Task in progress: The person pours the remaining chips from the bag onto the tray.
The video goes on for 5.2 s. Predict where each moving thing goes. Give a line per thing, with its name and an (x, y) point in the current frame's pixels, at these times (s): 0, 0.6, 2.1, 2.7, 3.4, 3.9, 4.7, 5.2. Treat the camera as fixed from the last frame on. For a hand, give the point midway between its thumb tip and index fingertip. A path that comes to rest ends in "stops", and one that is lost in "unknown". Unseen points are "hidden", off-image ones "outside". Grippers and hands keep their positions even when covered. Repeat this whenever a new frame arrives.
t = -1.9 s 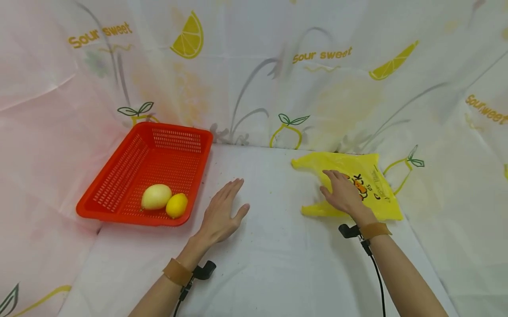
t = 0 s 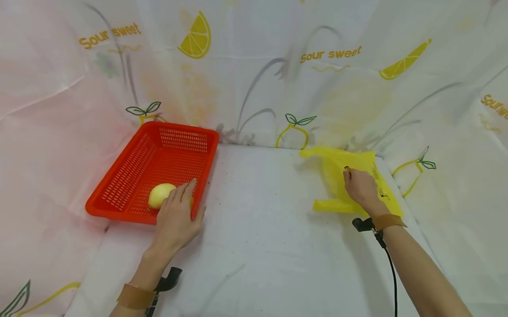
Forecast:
red plastic basket: (157, 173) (157, 173) (183, 185) (184, 186) stops
yellow plastic bag: (352, 183) (347, 186) (339, 190) (335, 190) (334, 192) (335, 192) (332, 193) (327, 192)
left hand: (195, 195) (194, 204) (230, 207) (248, 201) (304, 196) (300, 200) (297, 201) (291, 198)
right hand: (344, 179) (345, 182) (337, 182) (334, 184) (334, 186) (338, 184) (342, 181) (336, 182)

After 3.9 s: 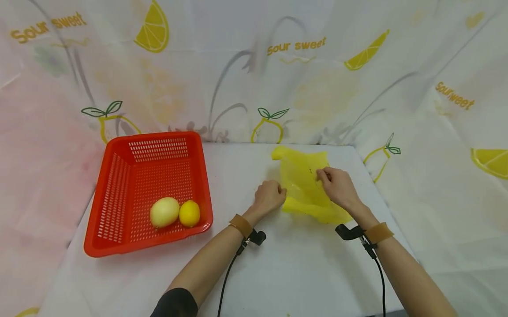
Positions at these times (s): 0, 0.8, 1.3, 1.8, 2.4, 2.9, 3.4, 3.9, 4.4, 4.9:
left hand: (277, 194) (274, 196) (267, 194) (254, 187) (206, 173) (174, 189) (175, 206) (174, 210) (171, 210) (172, 205)

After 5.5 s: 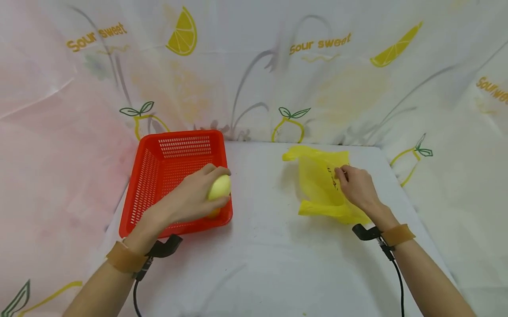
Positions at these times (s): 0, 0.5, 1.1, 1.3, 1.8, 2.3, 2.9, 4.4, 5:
large pale yellow fruit: (218, 188) (265, 182) (292, 186) (297, 186) (311, 183) (322, 187) (327, 191) stops
left hand: (225, 189) (271, 183) (298, 186) (302, 185) (316, 183) (326, 188) (329, 192) (307, 196) (281, 194)

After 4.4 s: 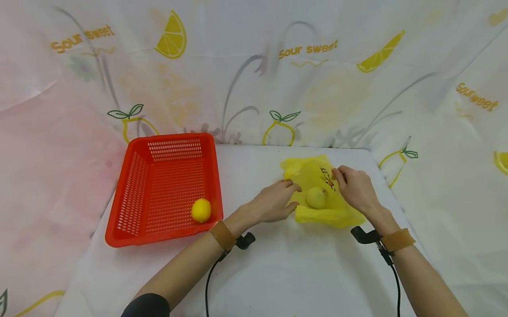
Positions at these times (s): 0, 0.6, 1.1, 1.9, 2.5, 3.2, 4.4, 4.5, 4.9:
small bright yellow lemon: (202, 210) (202, 210) (202, 210) (202, 210) (201, 210) (200, 211) (197, 179) (200, 178) (236, 186)
left hand: (296, 198) (270, 196) (223, 181) (197, 191) (202, 205) (203, 215) (201, 185) (205, 183) (239, 190)

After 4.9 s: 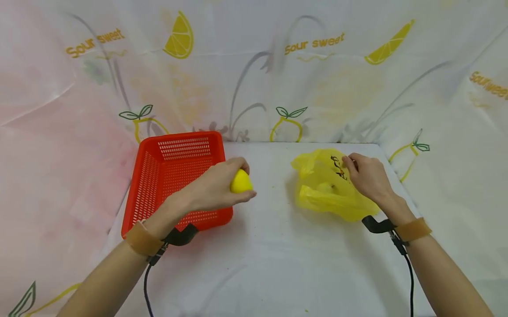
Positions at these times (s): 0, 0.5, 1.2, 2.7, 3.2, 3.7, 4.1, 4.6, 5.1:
small bright yellow lemon: (241, 182) (280, 192) (312, 182) (318, 181) (315, 181) stops
left hand: (245, 187) (284, 197) (315, 183) (319, 187) (316, 190) (301, 179) (285, 164) (289, 168) (301, 176)

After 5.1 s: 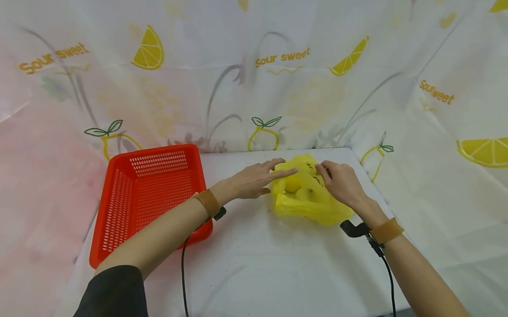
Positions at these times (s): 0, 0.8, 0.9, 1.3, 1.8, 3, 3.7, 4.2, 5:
yellow plastic bag: (308, 190) (311, 190) (311, 190) (311, 190) (310, 195) (299, 193) (292, 191) (290, 188) (284, 185)
left hand: (278, 183) (287, 188) (288, 188) (289, 186) (287, 180) (269, 171) (258, 172) (257, 176) (256, 165)
right hand: (313, 172) (316, 174) (316, 174) (316, 174) (315, 175) (315, 213) (293, 219) (298, 209) (307, 189)

